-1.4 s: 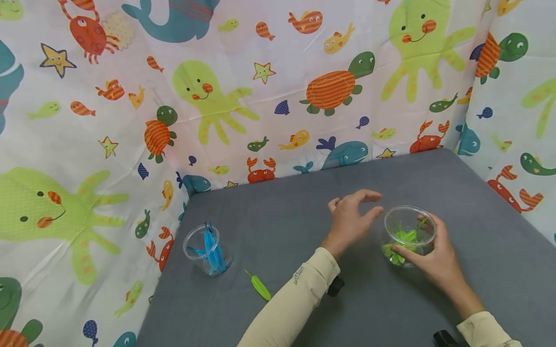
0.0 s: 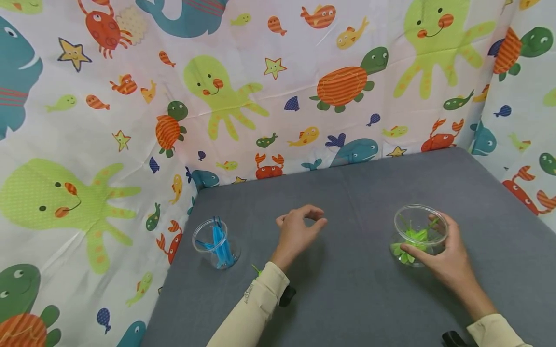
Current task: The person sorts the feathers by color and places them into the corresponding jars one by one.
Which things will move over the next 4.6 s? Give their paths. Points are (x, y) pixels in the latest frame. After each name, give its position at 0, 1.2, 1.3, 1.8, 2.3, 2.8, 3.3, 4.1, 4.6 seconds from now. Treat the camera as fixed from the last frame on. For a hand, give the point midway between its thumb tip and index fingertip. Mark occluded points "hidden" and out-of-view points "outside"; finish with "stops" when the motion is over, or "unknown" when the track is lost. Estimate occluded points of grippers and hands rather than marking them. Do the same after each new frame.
green feather: (258, 272) (258, 272) (258, 272) (258, 272) (271, 273) (282, 256) (301, 227) (365, 199) (412, 197)
left hand: (327, 216) (286, 242) (281, 246) (265, 272) (272, 280) (284, 256) (304, 227) (366, 201) (409, 201)

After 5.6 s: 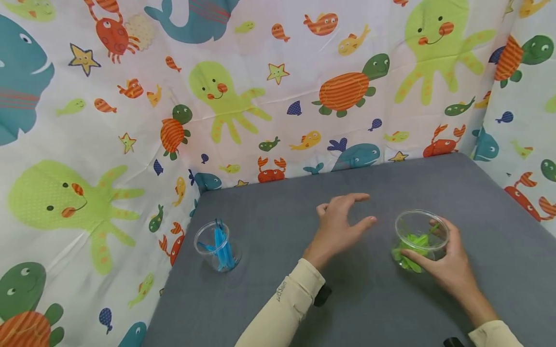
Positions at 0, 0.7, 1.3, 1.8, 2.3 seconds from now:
clear plastic jar of blue feathers: (217, 247) (217, 247) (218, 244) (246, 235) (269, 231)
clear plastic jar of green feathers: (419, 241) (419, 241) (413, 240) (387, 230) (371, 232)
left hand: (373, 206) (227, 216) (217, 234) (243, 227) (268, 222)
right hand: (419, 232) (421, 231) (415, 231) (389, 222) (373, 224)

